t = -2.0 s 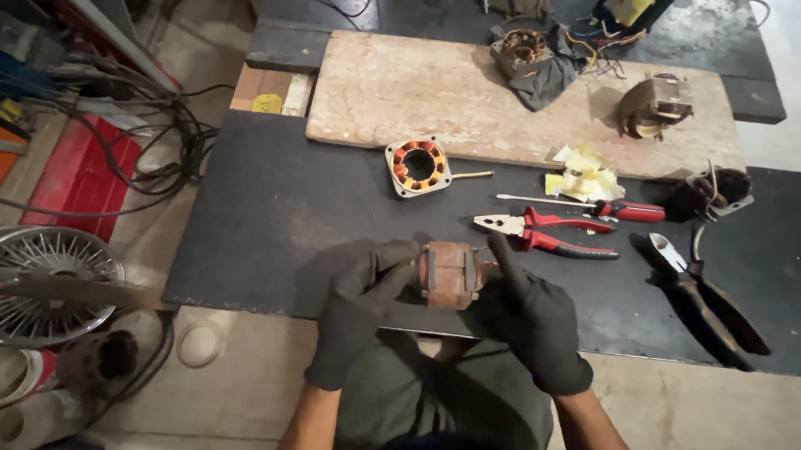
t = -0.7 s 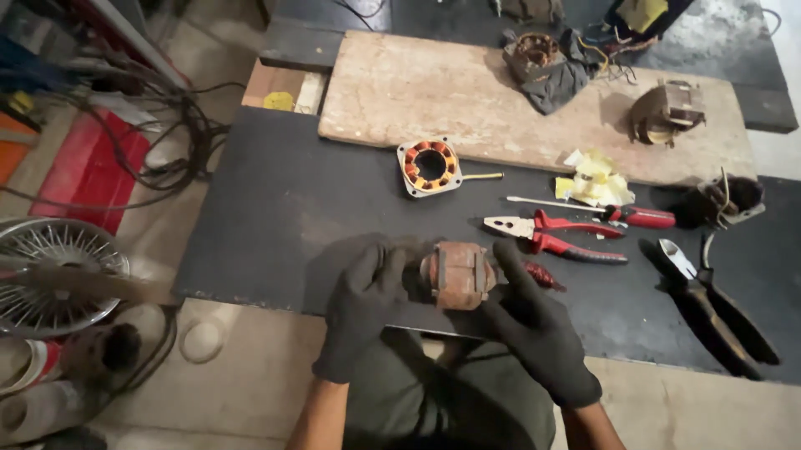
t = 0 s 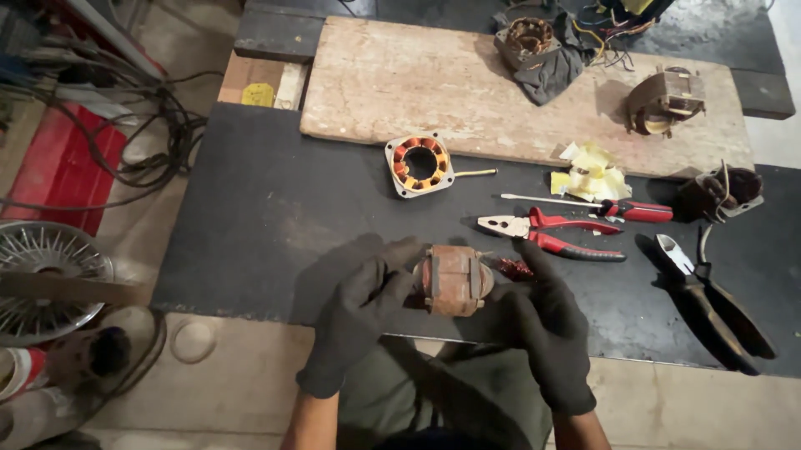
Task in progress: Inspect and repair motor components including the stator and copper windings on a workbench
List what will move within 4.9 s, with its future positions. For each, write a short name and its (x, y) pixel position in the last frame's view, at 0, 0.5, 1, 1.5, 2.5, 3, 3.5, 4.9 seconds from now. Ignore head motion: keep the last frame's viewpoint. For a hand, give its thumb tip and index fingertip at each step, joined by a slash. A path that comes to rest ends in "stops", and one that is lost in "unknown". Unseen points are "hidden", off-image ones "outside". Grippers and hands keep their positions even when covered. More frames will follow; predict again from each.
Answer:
left hand: (405, 274)/(400, 262) (399, 268)/(406, 238) (401, 270)/(411, 246) (412, 274)/(419, 249) (401, 268)/(408, 274) (381, 289)/(395, 266) (416, 303)/(389, 327) (396, 290)/(400, 281)
right hand: (516, 295)/(528, 249) (516, 305)/(514, 260) (506, 315)/(515, 253) (500, 322)/(504, 257) (506, 325)/(523, 268) (496, 343)/(508, 263) (500, 326)/(510, 265) (543, 302)/(548, 277)

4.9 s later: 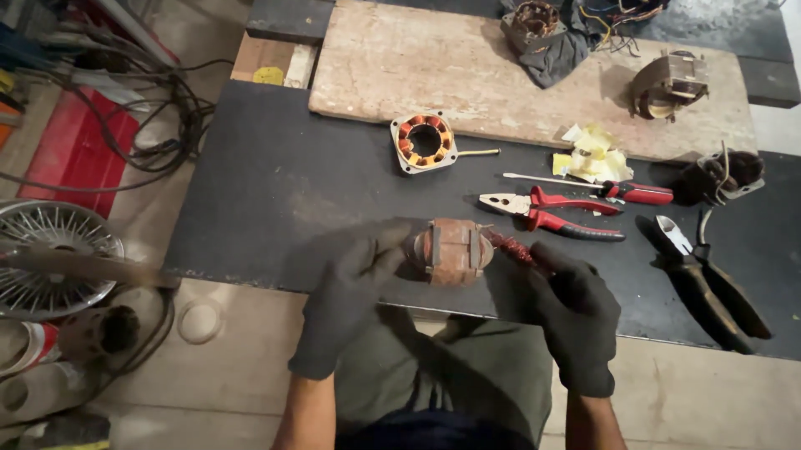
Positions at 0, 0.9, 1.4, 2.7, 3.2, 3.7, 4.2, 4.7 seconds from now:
copper wire bundle: (516, 250) (579, 266) stops
left hand: (396, 257)/(400, 250) (411, 261)/(410, 256) (406, 254)/(413, 232) (399, 257)/(416, 234) (418, 258)/(425, 229) (407, 256)/(423, 238) (423, 251)/(441, 238) (412, 254)/(410, 230)
right hand: (539, 273)/(545, 249) (513, 287)/(517, 252) (477, 285)/(480, 262) (500, 260)/(504, 238) (478, 261)/(478, 231) (514, 261)/(523, 232) (499, 262)/(504, 230) (475, 262)/(475, 231)

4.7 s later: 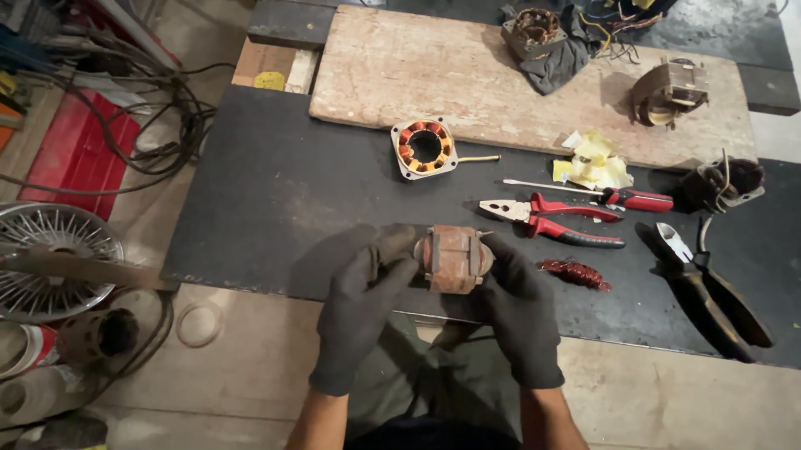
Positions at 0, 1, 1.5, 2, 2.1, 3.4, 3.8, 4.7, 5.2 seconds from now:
left hand: (411, 261)/(410, 237) (421, 263)/(417, 272) (411, 263)/(403, 255) (412, 257)/(413, 233) (401, 258)/(404, 241) (395, 262)/(400, 269) (416, 258)/(417, 251) (429, 249)/(426, 253) (411, 251)/(407, 257)
right hand: (474, 269)/(474, 238) (492, 254)/(496, 238) (481, 254)/(487, 236) (475, 258)/(480, 231) (489, 254)/(494, 228) (483, 271)/(494, 242) (476, 277)/(483, 241) (507, 254)/(509, 234) (479, 269)/(486, 244)

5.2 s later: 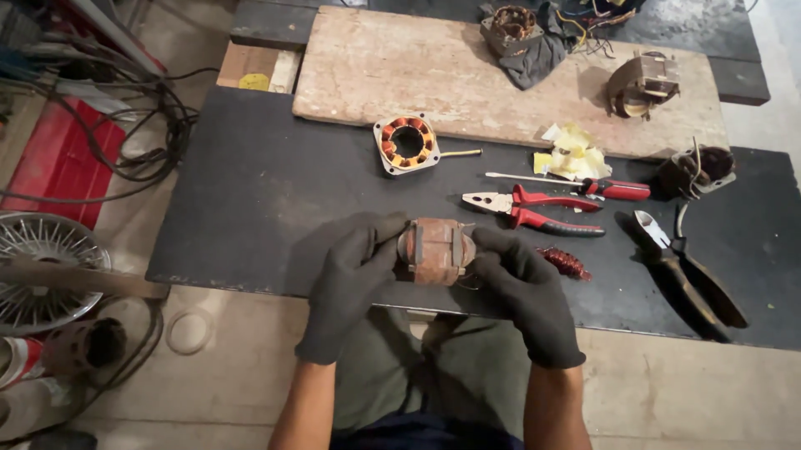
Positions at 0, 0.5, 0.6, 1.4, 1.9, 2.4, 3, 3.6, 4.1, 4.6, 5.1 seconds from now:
left hand: (395, 244)/(391, 250) (399, 237)/(404, 242) (413, 244)/(413, 240) (415, 244)/(409, 256) (392, 230)/(393, 247) (410, 252)/(409, 229) (408, 245)/(401, 247) (396, 235)/(393, 248) (412, 248)/(410, 220) (404, 244)/(397, 234) (395, 258)/(368, 197)
right hand: (462, 258)/(469, 234) (455, 246)/(464, 228) (456, 247)/(466, 226) (472, 242)/(475, 226) (468, 244)/(470, 226) (458, 246)/(459, 233) (486, 243)/(485, 213) (462, 245)/(465, 224) (453, 242)/(458, 222) (471, 254)/(467, 211) (538, 276)/(538, 238)

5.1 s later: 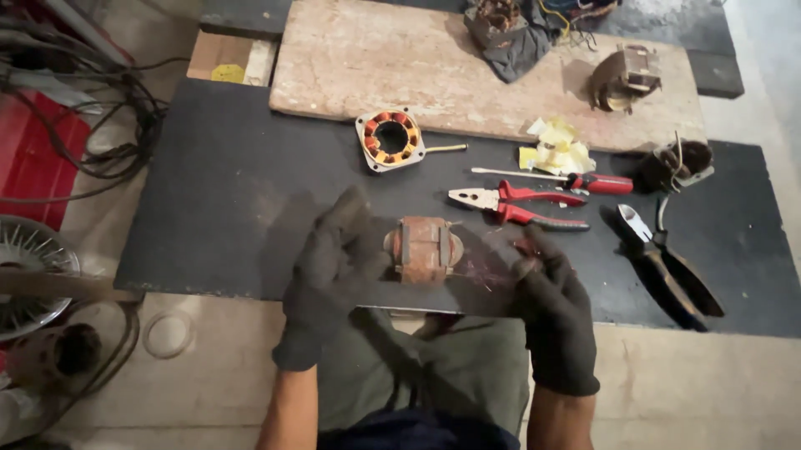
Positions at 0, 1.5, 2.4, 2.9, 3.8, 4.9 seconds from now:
rusty motor stator: (423, 249) (367, 244) (371, 243) (338, 235) stops
copper wire bundle: (526, 249) (526, 249) (526, 249) (544, 253) outside outside
left hand: (383, 257)/(354, 194) (381, 286)/(343, 187) (380, 283)/(339, 192) (364, 274)/(290, 235) outside outside/(322, 440)
right hand: (528, 273)/(526, 234) (410, 304)/(446, 178) (533, 280)/(550, 215) (534, 273)/(547, 252) outside/(630, 401) outside

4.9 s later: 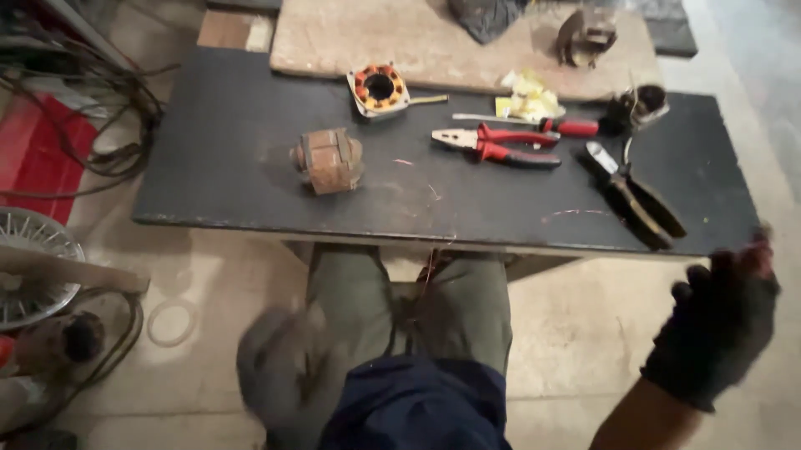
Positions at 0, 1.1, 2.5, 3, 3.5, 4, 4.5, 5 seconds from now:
copper wire bundle: (756, 256) (519, 246) (489, 383) (478, 395) (485, 400) (491, 426) (478, 396) (489, 413)
left hand: (337, 341)/(313, 314) (485, 264)/(482, 268) (455, 322)/(468, 336) (450, 325)/(458, 317) (445, 338)/(462, 355) (444, 325)/(469, 334) (451, 327)/(451, 347) (446, 339)/(454, 334)
right hand: (736, 240)/(737, 218) (514, 266)/(533, 243) (507, 385)/(513, 360) (508, 372)/(504, 371) (525, 382)/(516, 376) (541, 383)/(526, 402) (510, 377)/(499, 376) (525, 382)/(528, 398)

